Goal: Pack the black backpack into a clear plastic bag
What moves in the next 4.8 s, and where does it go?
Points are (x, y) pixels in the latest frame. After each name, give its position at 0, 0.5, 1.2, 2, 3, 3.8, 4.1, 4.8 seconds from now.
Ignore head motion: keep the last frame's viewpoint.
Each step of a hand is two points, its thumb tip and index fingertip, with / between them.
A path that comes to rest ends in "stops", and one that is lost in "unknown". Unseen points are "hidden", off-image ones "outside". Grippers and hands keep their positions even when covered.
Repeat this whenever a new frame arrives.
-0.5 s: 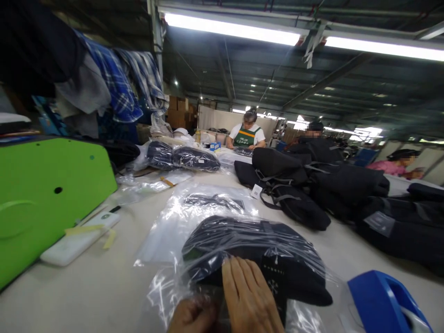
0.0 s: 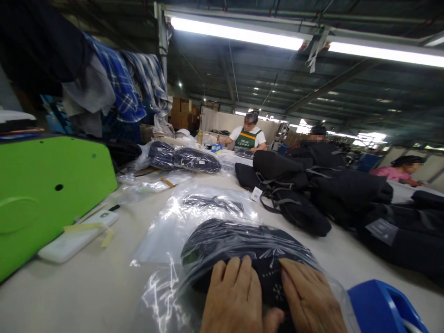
black backpack: (251, 264) (254, 268) (262, 275) (257, 273) (262, 278) (260, 275) (257, 277) (258, 283)
left hand: (277, 310)/(263, 272) (261, 278)/(258, 272) (224, 237)/(229, 240) (238, 239)/(247, 240) (240, 241)/(244, 246) (239, 236)/(237, 240) (245, 238)/(240, 235) (242, 252)/(235, 252)
right hand: (292, 274)/(278, 262) (278, 259)/(262, 244) (274, 244)/(270, 257) (272, 249)/(269, 262) (273, 259)/(269, 272) (272, 262)/(272, 277) (272, 264)/(271, 281) (274, 269)/(271, 284)

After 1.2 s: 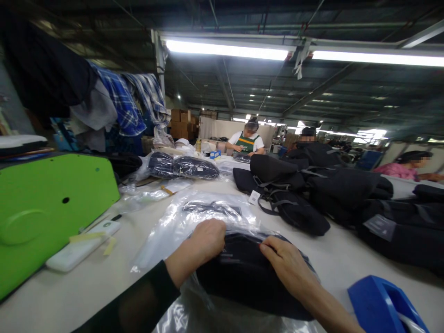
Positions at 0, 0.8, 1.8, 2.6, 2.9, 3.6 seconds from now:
black backpack: (253, 273) (249, 272) (253, 276) (252, 274) (249, 276) (249, 281)
left hand: (217, 239)/(223, 242) (231, 241)/(240, 241) (233, 242)/(238, 248) (234, 238)/(232, 242) (239, 240)/(235, 237) (235, 253)/(230, 253)
right hand: (263, 242)/(261, 256) (261, 248)/(259, 260) (260, 256)/(259, 269) (260, 258)/(261, 274) (259, 261)/(260, 277) (261, 265)/(260, 280)

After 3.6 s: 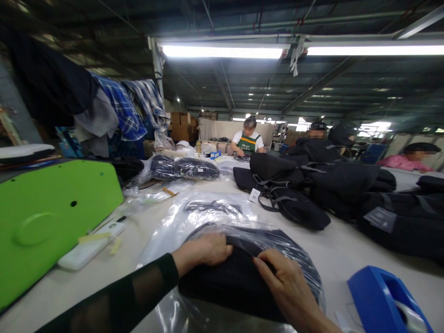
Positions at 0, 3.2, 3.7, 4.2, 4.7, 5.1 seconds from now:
black backpack: (247, 273) (238, 269) (237, 269) (239, 253) (240, 246) (240, 217)
clear plastic bag: (250, 259) (238, 271) (237, 274) (239, 266) (240, 250) (244, 215)
left hand: (234, 248)/(229, 249) (204, 292)/(214, 280) (217, 305)/(228, 289) (205, 274)/(226, 260) (173, 242)/(180, 229) (180, 171)/(181, 167)

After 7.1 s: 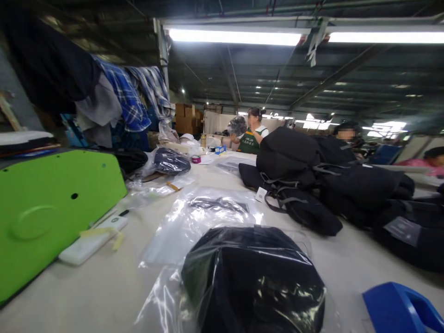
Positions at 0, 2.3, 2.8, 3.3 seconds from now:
black backpack: hidden (261, 265) (264, 285) (257, 290)
clear plastic bag: hidden (261, 265) (264, 285) (256, 298)

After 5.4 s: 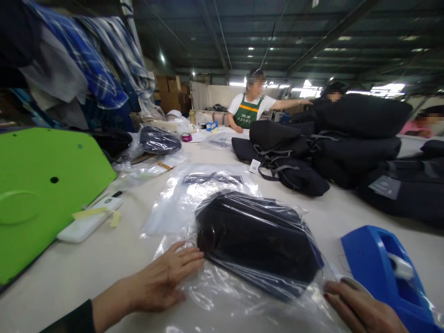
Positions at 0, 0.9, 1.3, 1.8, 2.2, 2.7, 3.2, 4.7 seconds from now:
black backpack: (257, 242) (248, 240) (247, 236) (244, 231) (242, 228) (240, 225) (233, 223) (233, 223)
clear plastic bag: (255, 253) (248, 247) (247, 244) (244, 233) (242, 231) (240, 227) (233, 226) (233, 224)
left hand: (181, 298)/(206, 266) (197, 242)/(193, 259) (200, 234)/(194, 256) (204, 222)/(194, 255) (204, 217)/(188, 252) (202, 214)/(192, 240) (198, 208)/(184, 232) (227, 218)/(222, 216)
right hand: (327, 294)/(321, 295) (313, 303)/(293, 281) (303, 287)/(289, 277) (305, 243)/(291, 252) (286, 234)/(295, 259) (284, 227)/(292, 218) (276, 226)/(276, 217) (275, 228)/(273, 220)

